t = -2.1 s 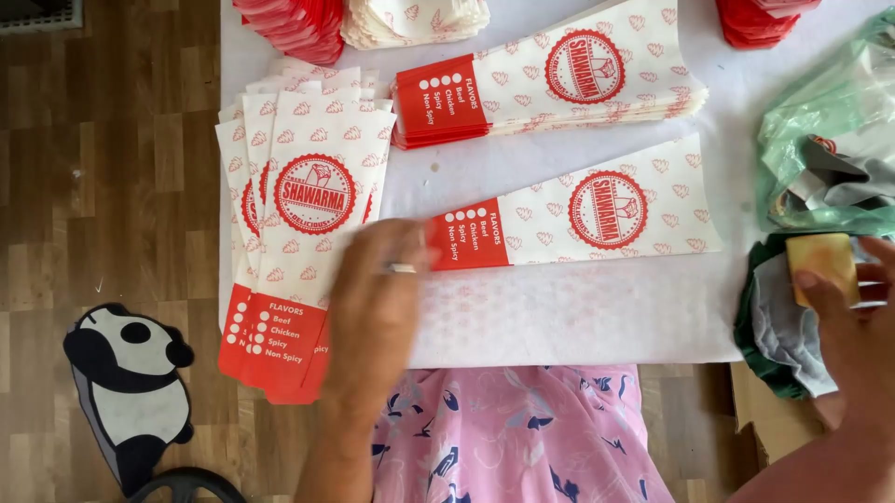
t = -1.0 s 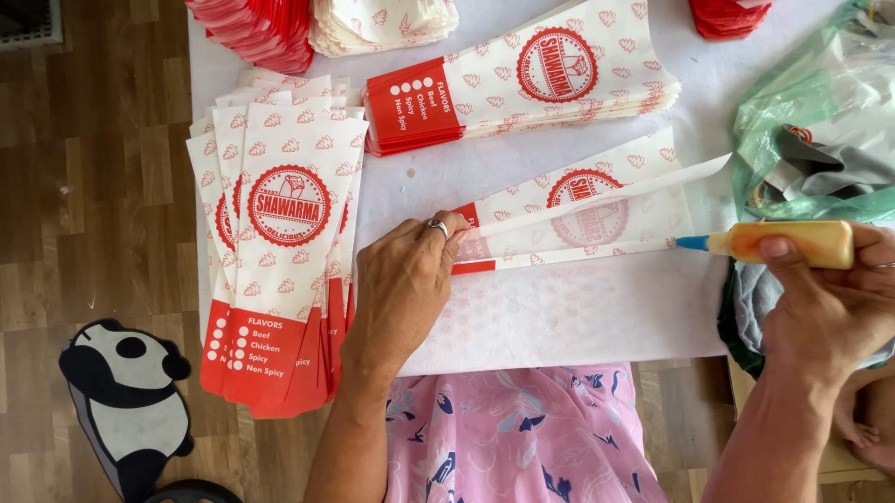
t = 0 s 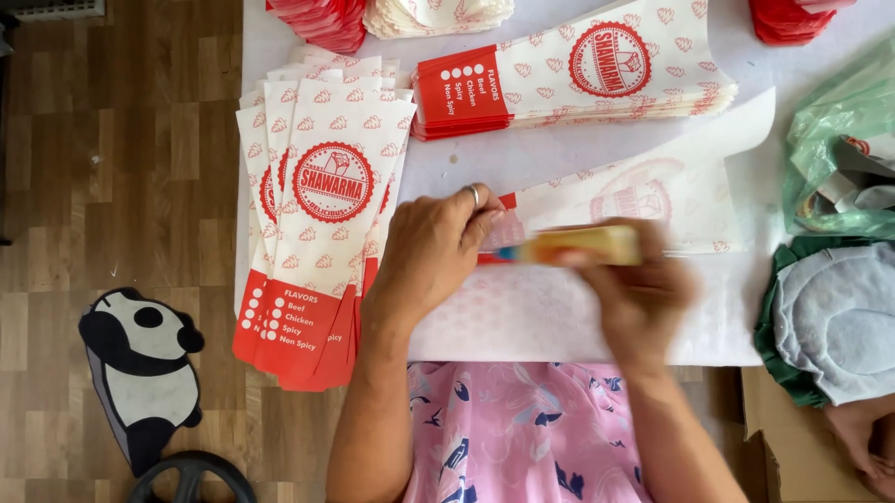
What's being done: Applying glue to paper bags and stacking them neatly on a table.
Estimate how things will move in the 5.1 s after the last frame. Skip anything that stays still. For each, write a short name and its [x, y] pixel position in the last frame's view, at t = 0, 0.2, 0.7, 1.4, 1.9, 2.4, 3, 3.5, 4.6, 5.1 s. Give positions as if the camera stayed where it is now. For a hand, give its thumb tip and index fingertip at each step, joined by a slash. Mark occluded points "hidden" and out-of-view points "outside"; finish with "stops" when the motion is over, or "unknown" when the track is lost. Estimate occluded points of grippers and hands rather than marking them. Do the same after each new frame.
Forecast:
yellow glue bottle with blue nozzle: [576, 247] [835, 263] [830, 255] [856, 285] stops
left hand: [493, 212]/[492, 217] [507, 237]/[504, 243] [507, 248]/[507, 244] [493, 252]/[503, 247] [501, 245]/[503, 248] [511, 272]/[504, 252] [499, 240]/[487, 268] [570, 225]/[541, 209] [519, 247]/[461, 185] [528, 251]/[465, 185]
right hand: [565, 259]/[602, 239] [834, 245]/[892, 260] [826, 247]/[883, 251] [698, 264]/[690, 259] [698, 264]/[690, 256] [633, 229]/[643, 197] [621, 246]/[632, 164] [616, 256]/[632, 165] [650, 219]/[679, 144] [666, 210]/[752, 140]

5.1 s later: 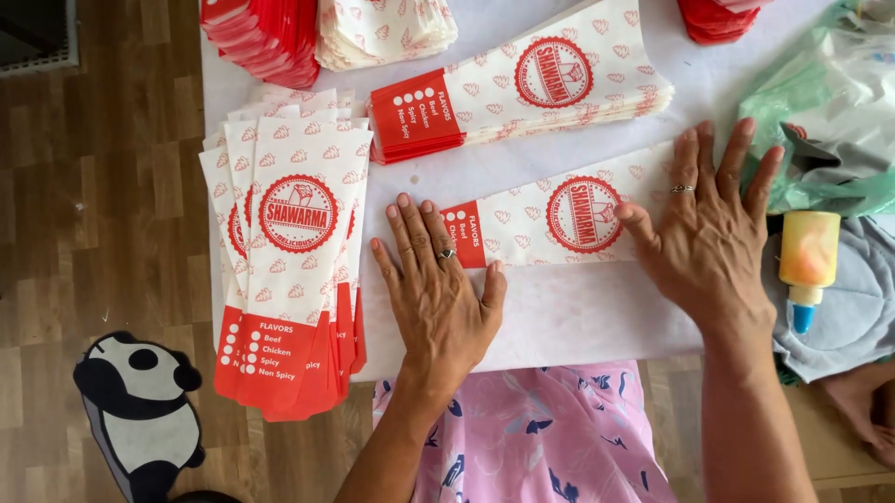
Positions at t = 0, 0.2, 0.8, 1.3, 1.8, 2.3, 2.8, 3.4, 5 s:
yellow glue bottle with blue nozzle: [808, 263] [808, 263] [808, 263] [808, 263] [808, 263] [808, 263] [812, 252] [809, 266] [806, 281]
red and white shawarma paper bag: [552, 219] [554, 219] [552, 220] [549, 225] [548, 347] [296, 260] stops
red and white shawarma paper bag: [524, 82] [524, 82] [524, 82] [524, 82] [524, 82] [553, 163] [562, 234] [565, 232] [570, 228]
left hand: [494, 259]/[426, 202] [494, 260]/[426, 202] [424, 295]/[436, 222] [536, 306]/[537, 267] [517, 384]/[534, 379] [254, 278]/[214, 258] [490, 276]/[486, 258] [481, 240]/[473, 250] [478, 236]/[474, 233]
right hand: [617, 208]/[694, 132] [505, 363]/[522, 237] [622, 315]/[678, 224] [657, 291]/[658, 268] [601, 102]/[592, 75] [597, 192]/[575, 185] [763, 267]/[830, 232] [784, 266]/[842, 222] [775, 269]/[819, 267]

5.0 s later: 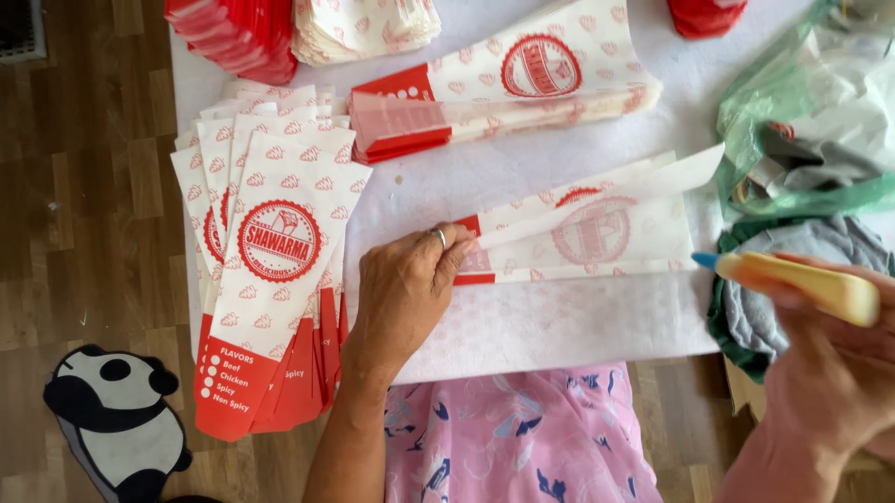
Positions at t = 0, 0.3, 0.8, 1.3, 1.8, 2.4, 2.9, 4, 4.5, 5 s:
yellow glue bottle with blue nozzle: [794, 282] [764, 274] [729, 268] [492, 271] [813, 273] stops
left hand: [466, 240]/[462, 236] [467, 238]/[463, 239] [465, 234]/[459, 242] [460, 221]/[460, 233] [467, 238]/[467, 236] [482, 276]/[480, 267] [464, 266]/[453, 283] [487, 294]/[484, 270] [488, 259]/[481, 207] [429, 286]/[404, 233]
right hand: [764, 270]/[807, 267] [759, 270]/[807, 275] [725, 262]/[766, 274] [487, 276]/[510, 264] [821, 269]/[877, 272] [817, 256]/[858, 221] [667, 265]/[659, 261] [557, 262]/[555, 182] [555, 272]/[557, 183] [526, 293]/[581, 177]

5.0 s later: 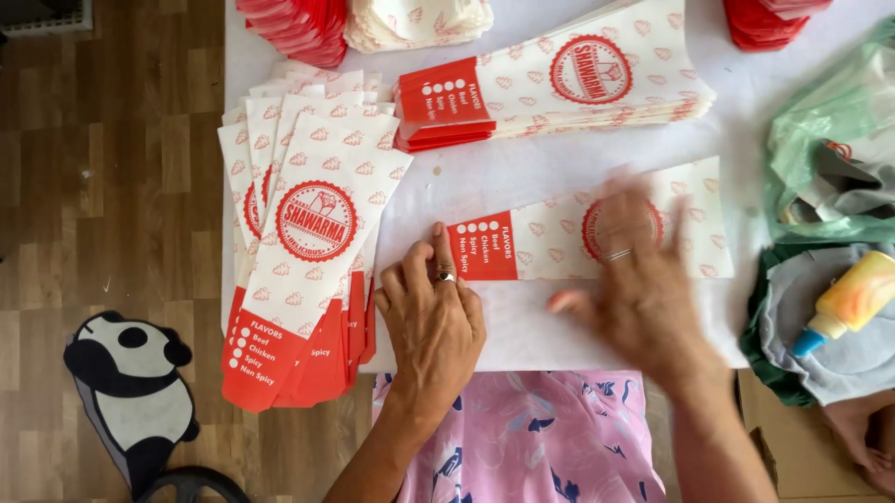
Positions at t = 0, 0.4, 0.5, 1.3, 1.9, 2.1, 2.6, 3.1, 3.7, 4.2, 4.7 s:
yellow glue bottle with blue nozzle: [849, 299] [849, 299] [849, 299] [849, 299] [847, 301] [846, 297] [686, 282] [801, 293] [569, 265] [784, 253] [839, 307]
red and white shawarma paper bag: [587, 238] [587, 234] [586, 234] [458, 269] [293, 219] stops
red and white shawarma paper bag: [558, 78] [558, 78] [558, 78] [562, 114] [571, 237] [573, 236] [583, 229] [585, 231] [586, 227] [577, 232] [582, 234]
left hand: [456, 283]/[436, 228] [459, 281]/[431, 229] [459, 282]/[428, 230] [343, 330]/[344, 306] [369, 266]/[386, 247] [500, 279]/[500, 247] [498, 235]/[489, 243] [493, 229]/[489, 230] [487, 214]/[481, 226] [491, 246]/[477, 254] [500, 265]/[487, 266]
right hand: [556, 298]/[622, 186] [579, 333]/[630, 224] [583, 351]/[626, 243] [608, 140]/[585, 125] [829, 290]/[857, 334] [816, 296]/[835, 295] [681, 289]/[720, 272] [791, 282]/[839, 296] [565, 271]/[591, 256] [789, 249]/[842, 236] [680, 280]/[671, 277]

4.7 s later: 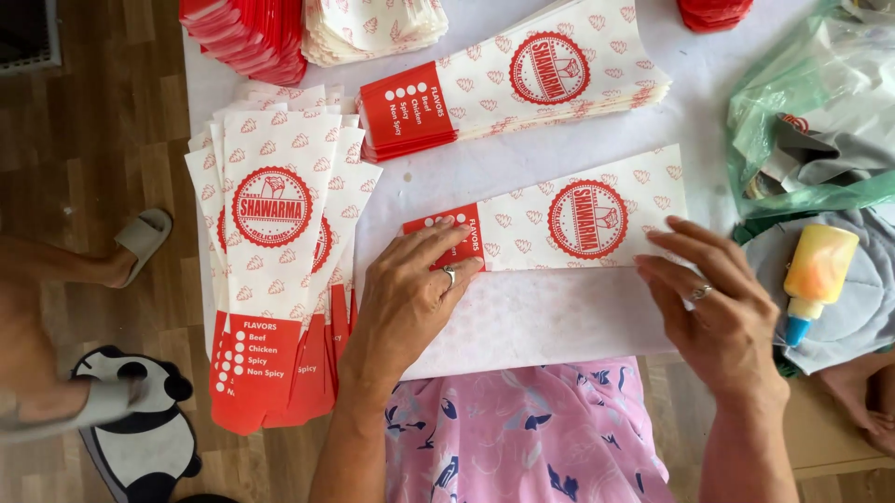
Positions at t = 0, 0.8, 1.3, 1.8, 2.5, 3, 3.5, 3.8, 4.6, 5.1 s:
yellow glue bottle with blue nozzle: [818, 275] [818, 275] [818, 275] [818, 275] [818, 275] [812, 267] [740, 272] [660, 262] [693, 263] [503, 252]
red and white shawarma paper bag: [555, 225] [554, 222] [552, 222] [556, 222] [273, 233] [283, 237] stops
red and white shawarma paper bag: [517, 78] [517, 78] [517, 78] [517, 78] [552, 230] [556, 232] [561, 230] stops
left hand: [477, 262]/[466, 265] [469, 296]/[471, 258] [543, 252]/[495, 193] [579, 362]/[528, 235] [238, 278]/[204, 254] [493, 276]/[490, 249] [489, 248]/[483, 247] [482, 229]/[467, 237] [474, 221]/[464, 229] [472, 216]/[473, 224]
right hand: [655, 262]/[646, 259] [584, 257]/[606, 165] [583, 260]/[619, 164] [589, 194]/[618, 123] [594, 269]/[584, 241] [793, 249]/[859, 225] [738, 285]/[784, 263] [654, 263]/[690, 279] [685, 261]/[732, 256] [514, 255]/[542, 237]

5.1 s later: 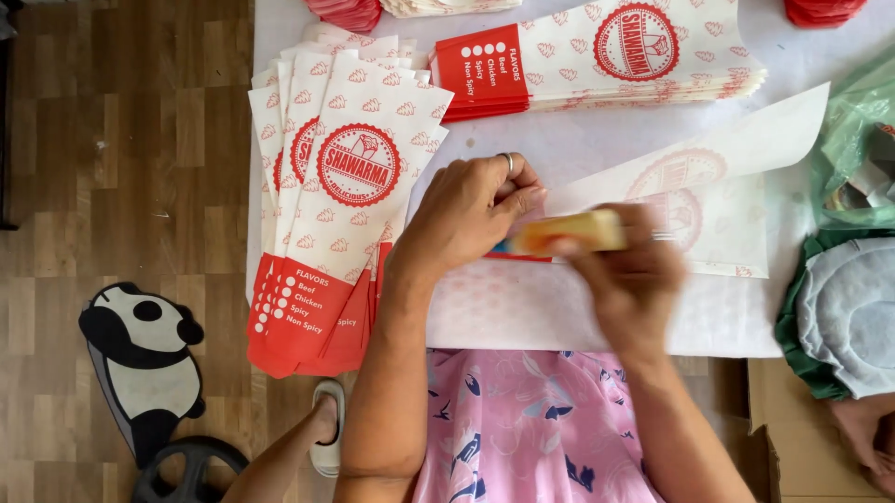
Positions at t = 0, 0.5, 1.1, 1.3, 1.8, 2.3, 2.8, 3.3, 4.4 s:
yellow glue bottle with blue nozzle: [565, 235] [893, 273] [888, 276] [888, 276] [888, 276] [888, 276] [888, 276] [884, 276] [846, 279]
red and white shawarma paper bag: [629, 214] [626, 221] [624, 218] [622, 217] [620, 221] [605, 269] [305, 188] [317, 193] [317, 193]
red and white shawarma paper bag: [600, 50] [600, 50] [600, 50] [600, 50] [600, 50] [600, 50] [628, 99] [621, 209] [628, 207]
left hand: [536, 195]/[534, 203] [547, 254]/[546, 247] [551, 271]/[551, 244] [538, 287]/[549, 243] [613, 291]/[584, 201] [568, 343]/[577, 255] [276, 234]/[252, 211] [525, 244]/[531, 221] [539, 200]/[534, 201]
right hand: [571, 240]/[603, 226] [879, 260]/outside [658, 249]/[650, 229] [608, 248]/[608, 183] [672, 251]/[720, 169] [763, 137]/[744, 115] [668, 121]/[634, 110] [855, 278]/[872, 305] [837, 274]/outside

